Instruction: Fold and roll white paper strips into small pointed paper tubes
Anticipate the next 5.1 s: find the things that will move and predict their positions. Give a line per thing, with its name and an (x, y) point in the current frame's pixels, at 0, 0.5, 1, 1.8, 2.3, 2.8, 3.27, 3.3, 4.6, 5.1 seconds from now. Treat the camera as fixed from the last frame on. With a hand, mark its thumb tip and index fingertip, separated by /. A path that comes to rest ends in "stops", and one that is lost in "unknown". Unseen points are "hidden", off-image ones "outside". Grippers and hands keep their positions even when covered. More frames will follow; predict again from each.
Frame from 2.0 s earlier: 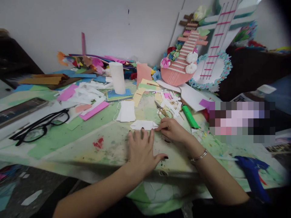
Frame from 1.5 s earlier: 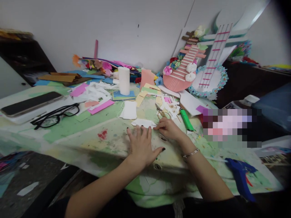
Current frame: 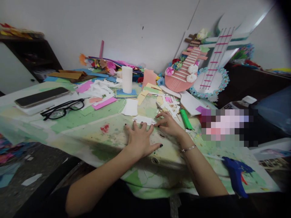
folded white paper strip with pointed ends: (144, 121) (144, 121) (144, 121) (145, 121) (148, 116) (150, 119) (149, 111) (149, 111) (150, 116) (150, 116)
left hand: (161, 143)/(153, 126) (160, 143)/(152, 125) (144, 138)/(139, 122) (153, 119)/(153, 119) (154, 110)/(153, 108) (139, 116)/(142, 114) (141, 108)/(142, 110) (141, 109)/(142, 111) (141, 116)/(144, 117) (141, 115)/(145, 115)
right hand: (160, 126)/(154, 127) (160, 126)/(154, 127) (160, 126)/(154, 128) (167, 118)/(161, 118) (167, 113)/(165, 107) (171, 119)/(166, 105) (171, 119)/(166, 106) (171, 119)/(166, 106) (163, 119)/(160, 120) (165, 119)/(163, 120)

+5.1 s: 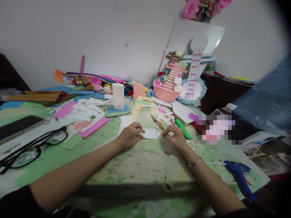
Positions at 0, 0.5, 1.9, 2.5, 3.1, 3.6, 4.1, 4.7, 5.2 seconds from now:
left hand: (141, 134)/(145, 134) (139, 133)/(147, 130) (139, 135)/(140, 135) (138, 131)/(141, 130) (141, 135)/(141, 134) (139, 134)/(140, 136) (140, 134)/(139, 136) stops
right hand: (166, 134)/(164, 136) (168, 133)/(165, 136) (161, 135)/(157, 134) (159, 133)/(156, 132) (157, 134)/(155, 134) (158, 136)/(157, 137) stops

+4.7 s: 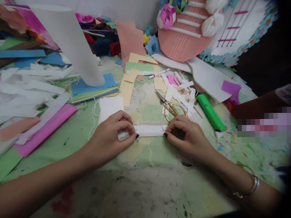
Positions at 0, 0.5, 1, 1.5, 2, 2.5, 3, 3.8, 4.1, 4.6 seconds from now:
left hand: (135, 133)/(132, 136) (133, 133)/(132, 135) (134, 132)/(133, 135) (133, 132)/(136, 133) (133, 131)/(139, 133) (144, 147)/(147, 140) (143, 148)/(148, 139) (137, 148)/(144, 138) (134, 149)/(141, 142) (135, 136)/(138, 133)
right hand: (168, 133)/(168, 135) (168, 133)/(168, 136) (168, 133)/(168, 136) (170, 133)/(168, 134) (169, 133)/(160, 135) (169, 134)/(161, 135) (163, 143)/(156, 143) (168, 146)/(161, 145) (168, 145)/(165, 150) (167, 135)/(162, 134)

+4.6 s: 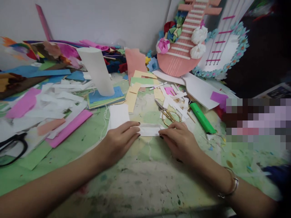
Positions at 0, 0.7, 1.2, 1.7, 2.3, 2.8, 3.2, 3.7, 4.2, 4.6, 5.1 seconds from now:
left hand: (137, 134)/(140, 132) (140, 132)/(137, 131) (141, 133)/(145, 130) (139, 139)/(146, 133) (141, 138)/(146, 137) (146, 137)/(144, 136) (140, 127)/(138, 130) (140, 127)/(138, 128) (140, 128)/(138, 129) (141, 129)/(141, 130) (140, 129)/(145, 127)
right hand: (163, 134)/(160, 134) (162, 131)/(161, 131) (164, 132)/(159, 130) (163, 137)/(158, 135) (162, 136)/(157, 138) (162, 131)/(158, 133) (162, 127)/(163, 130) (163, 126)/(165, 128) (161, 130)/(158, 129) stops

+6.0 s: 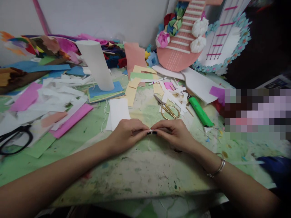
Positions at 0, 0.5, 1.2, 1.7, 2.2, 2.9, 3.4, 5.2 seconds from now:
folded white paper strip with pointed ends: (151, 130) (151, 130) (149, 124) (151, 124) (144, 129) (139, 88) (128, 88) (125, 100)
left hand: (149, 131)/(151, 132) (150, 132)/(149, 135) (143, 126)/(145, 124) (143, 124)/(144, 124) (143, 129)/(146, 128) (131, 116)/(134, 108) (123, 107)/(123, 105) (120, 93)/(125, 94)
right hand: (155, 130)/(151, 131) (155, 131)/(153, 133) (161, 125)/(155, 125) (161, 126)/(162, 131) (154, 132)/(152, 130) (149, 95)/(150, 90) (134, 91)/(132, 89) (131, 95)/(129, 95)

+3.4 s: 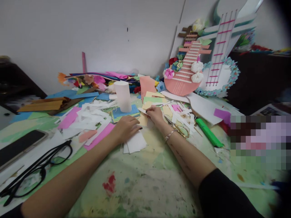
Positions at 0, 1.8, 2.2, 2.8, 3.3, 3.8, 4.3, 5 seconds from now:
folded white paper strip with pointed ends: (144, 111) (141, 120) stops
small rectangular white paper sheet: (135, 141) (135, 141) (135, 141) (135, 141) (135, 139) (152, 145) (169, 142) (164, 141)
left hand: (140, 126)/(139, 125) (137, 115)/(140, 115) (123, 112)/(124, 110) (128, 127)/(124, 123) (125, 125)/(126, 124) (136, 125)/(137, 123) (156, 123)/(154, 119) (158, 151)/(160, 153)
right hand: (147, 113)/(146, 111) (145, 116)/(143, 116) (146, 116)/(144, 117) (150, 98)/(149, 99) (167, 131)/(163, 128) (161, 144)/(159, 128) (166, 139)/(168, 131) (174, 153)/(163, 149)

